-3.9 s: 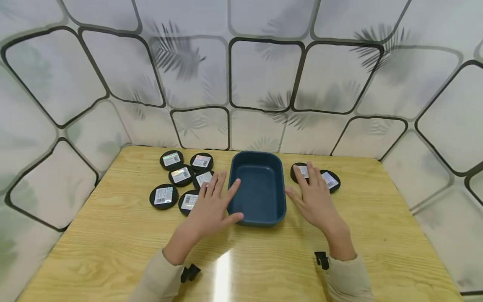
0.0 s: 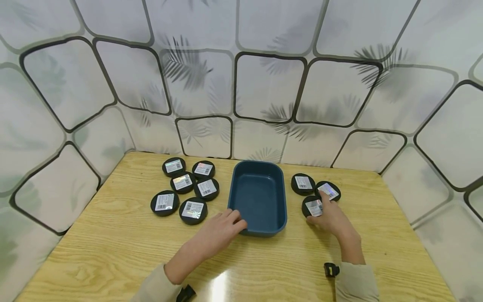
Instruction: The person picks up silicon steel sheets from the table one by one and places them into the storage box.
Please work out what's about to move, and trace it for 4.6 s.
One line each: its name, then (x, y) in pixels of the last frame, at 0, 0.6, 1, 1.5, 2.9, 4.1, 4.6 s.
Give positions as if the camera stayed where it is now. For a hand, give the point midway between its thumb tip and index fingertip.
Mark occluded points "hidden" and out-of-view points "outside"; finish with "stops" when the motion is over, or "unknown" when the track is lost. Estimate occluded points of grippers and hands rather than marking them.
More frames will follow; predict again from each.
black round disc with white label: (314, 207) (313, 208) (312, 208) (313, 205) (315, 198) (311, 195) (310, 195)
right hand: (313, 204) (316, 209) (314, 210) (314, 207) (317, 198) (312, 195) (312, 194)

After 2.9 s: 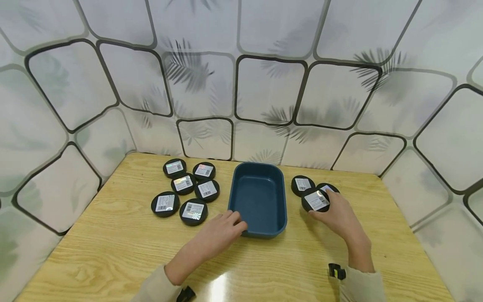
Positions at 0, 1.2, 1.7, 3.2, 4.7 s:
black round disc with white label: (315, 200) (311, 197) (310, 197) (291, 195) (261, 205)
right hand: (317, 200) (312, 197) (312, 196) (294, 195) (263, 203)

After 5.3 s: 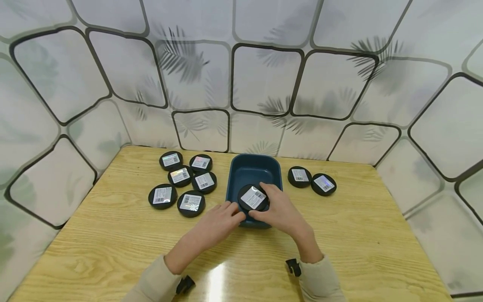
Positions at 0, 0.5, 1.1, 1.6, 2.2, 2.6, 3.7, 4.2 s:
black round disc with white label: (254, 198) (251, 200) (248, 204) (246, 207) stops
right hand: (255, 197) (252, 199) (247, 204) (245, 206) (246, 208) (246, 203) (249, 199) (250, 198)

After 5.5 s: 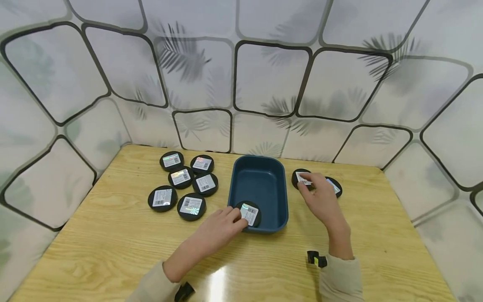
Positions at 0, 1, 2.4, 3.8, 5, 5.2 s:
right hand: (299, 179) (328, 186) (332, 188) (329, 187) (329, 193) (329, 193)

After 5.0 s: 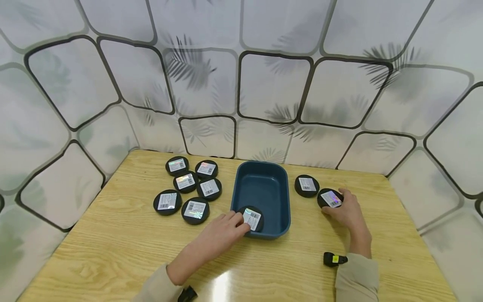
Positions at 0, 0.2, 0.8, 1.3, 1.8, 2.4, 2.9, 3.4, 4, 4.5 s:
black round disc with white label: (331, 200) (330, 200) (331, 200) (332, 199) (330, 195) (328, 193) (326, 192) (325, 194) (322, 192) (321, 191)
right hand: (332, 199) (332, 199) (332, 200) (332, 198) (330, 195) (328, 193) (326, 193) (324, 194) stops

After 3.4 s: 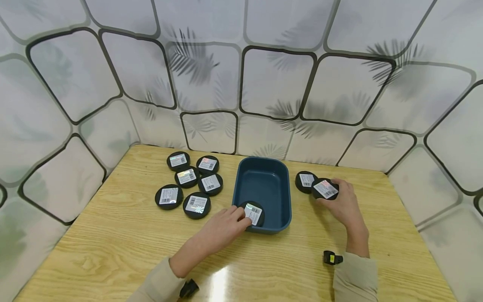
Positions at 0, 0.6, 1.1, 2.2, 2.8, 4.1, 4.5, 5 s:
black round disc with white label: (325, 190) (323, 188) (322, 187) (318, 188) (311, 187) (298, 186) (295, 185) (288, 184)
right hand: (325, 190) (323, 188) (322, 188) (318, 188) (311, 187) (298, 187) (295, 186) (287, 186)

